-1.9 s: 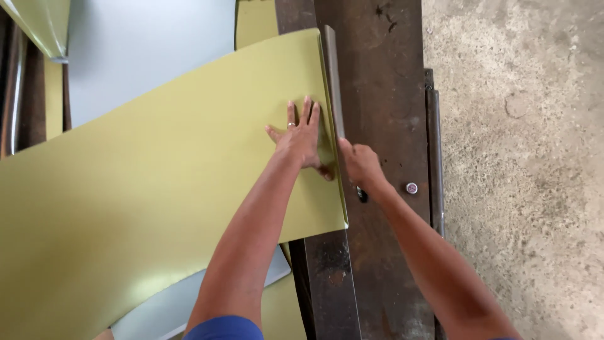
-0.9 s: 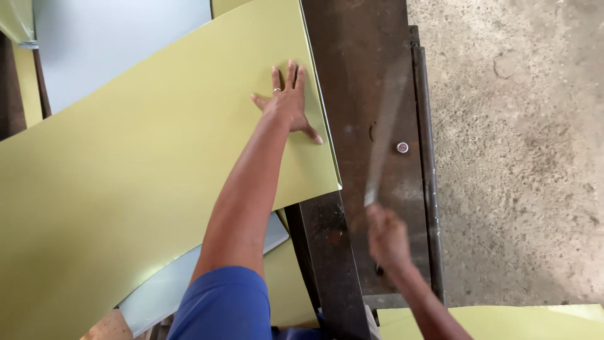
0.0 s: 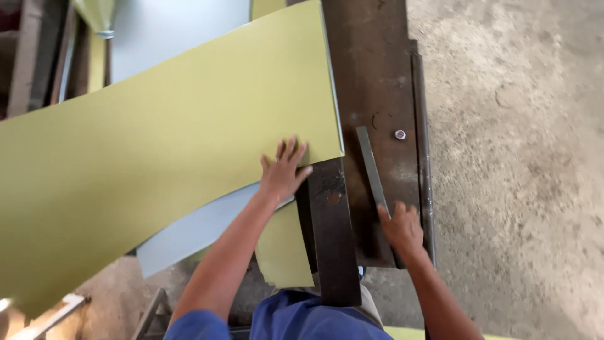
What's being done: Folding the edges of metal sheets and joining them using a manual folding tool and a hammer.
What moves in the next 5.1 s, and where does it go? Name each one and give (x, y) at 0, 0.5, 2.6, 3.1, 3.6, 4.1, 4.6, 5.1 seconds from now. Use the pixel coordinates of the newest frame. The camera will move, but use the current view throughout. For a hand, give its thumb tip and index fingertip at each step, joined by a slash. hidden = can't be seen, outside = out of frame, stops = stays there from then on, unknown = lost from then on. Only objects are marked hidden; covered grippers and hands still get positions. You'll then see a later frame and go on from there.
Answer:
curved yellow and grey metal sheet: (156, 146) (179, 131) (474, 55) (185, 85) (222, 122) (215, 122) (175, 158) (192, 158)
flat steel beating bar with black handle: (378, 194) (410, 173) stops
left hand: (312, 169)/(306, 143) (88, 230)/(57, 228) (407, 171)/(441, 202) (141, 193)/(175, 159) (150, 156)/(162, 162) (104, 162)/(115, 164) unknown
right hand: (379, 208)/(394, 208) (359, 143)/(370, 145) unknown

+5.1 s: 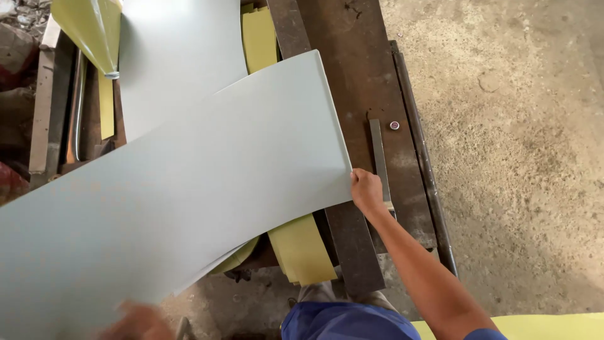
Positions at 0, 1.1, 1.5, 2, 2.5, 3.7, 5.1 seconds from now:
curved yellow and grey metal sheet: (156, 208) (198, 173) (202, 175) (206, 165) (206, 162) (188, 164) (198, 170)
flat steel beating bar with black handle: (383, 179) (386, 190) (399, 225) (366, 227) (374, 183) (362, 94) (371, 163)
right hand: (352, 173)/(352, 174) (380, 203)/(393, 199) (398, 240)/(397, 248) (377, 235)/(386, 236) (374, 200)/(381, 216) (351, 115)/(356, 137) (354, 196)/(366, 198)

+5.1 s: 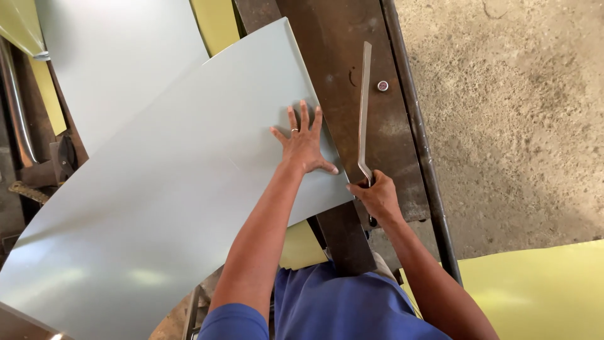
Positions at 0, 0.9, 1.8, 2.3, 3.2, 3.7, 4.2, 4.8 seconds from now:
curved yellow and grey metal sheet: (160, 184) (165, 190) (167, 181) (174, 183) (169, 186) (161, 184) (150, 199) (198, 180)
flat steel beating bar with black handle: (363, 137) (360, 140) (360, 137) (371, 161) (388, 129) (375, 57) (324, 94) (382, 243)
right hand: (349, 188)/(362, 189) (347, 188)/(359, 185) (348, 187)/(361, 185) (370, 211)/(383, 213) (382, 182)/(394, 202) (366, 101)/(369, 121) (336, 111)/(345, 125) (401, 269)/(403, 286)

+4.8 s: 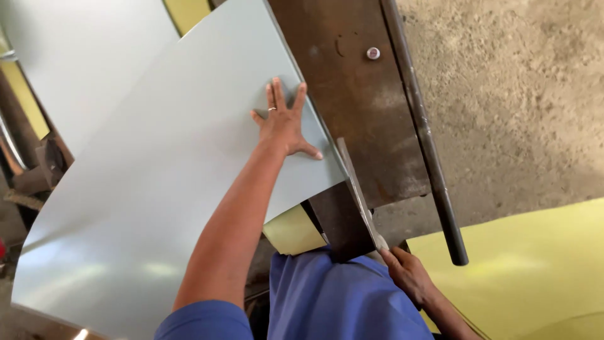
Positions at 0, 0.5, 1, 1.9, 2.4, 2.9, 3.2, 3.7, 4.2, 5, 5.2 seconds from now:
curved yellow and grey metal sheet: (165, 170) (171, 168) (150, 172) (126, 188) (137, 206) (125, 195) (129, 193) (131, 200) (130, 196) (144, 177) (142, 177)
flat steel beating bar with black handle: (368, 222) (378, 202) (420, 135) (332, 109) (326, 136) (304, 90) (336, 45) (297, 83) (356, 81) (407, 165) (344, 205)
left hand: (315, 165)/(300, 85) (314, 165)/(298, 86) (310, 166)/(291, 88) (304, 171)/(277, 91) (285, 121)/(256, 44) (277, 117)/(248, 34) (277, 114)/(246, 33) (276, 111)/(246, 31) (277, 112)/(249, 31) (279, 107)/(249, 23) (281, 108)/(252, 26)
right hand: (388, 248)/(390, 264) (391, 235)/(393, 251) (399, 190)/(395, 213) (348, 136)/(349, 155) (322, 172)/(344, 177) (324, 102)/(328, 128) (334, 67)/(336, 98) (312, 106)/(326, 125) (357, 118)/(359, 145) (383, 213)/(386, 230) (359, 236)/(372, 249)

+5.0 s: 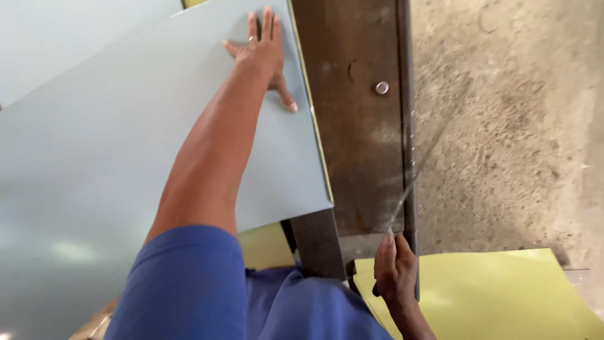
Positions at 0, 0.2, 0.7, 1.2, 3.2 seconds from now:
curved yellow and grey metal sheet: (123, 161) (120, 160) (127, 161) (119, 171) (304, 133)
flat steel beating bar with black handle: (408, 194) (335, 221) (381, 184) (330, 120) hidden
left hand: (292, 110)/(276, 11) (293, 111)/(278, 15) (295, 110)/(279, 13) (294, 110)/(277, 14) (135, 254)/(147, 245)
right hand: (377, 238)/(376, 255) (347, 256)/(357, 270) (360, 224)/(365, 243) (338, 149)/(350, 169) unknown

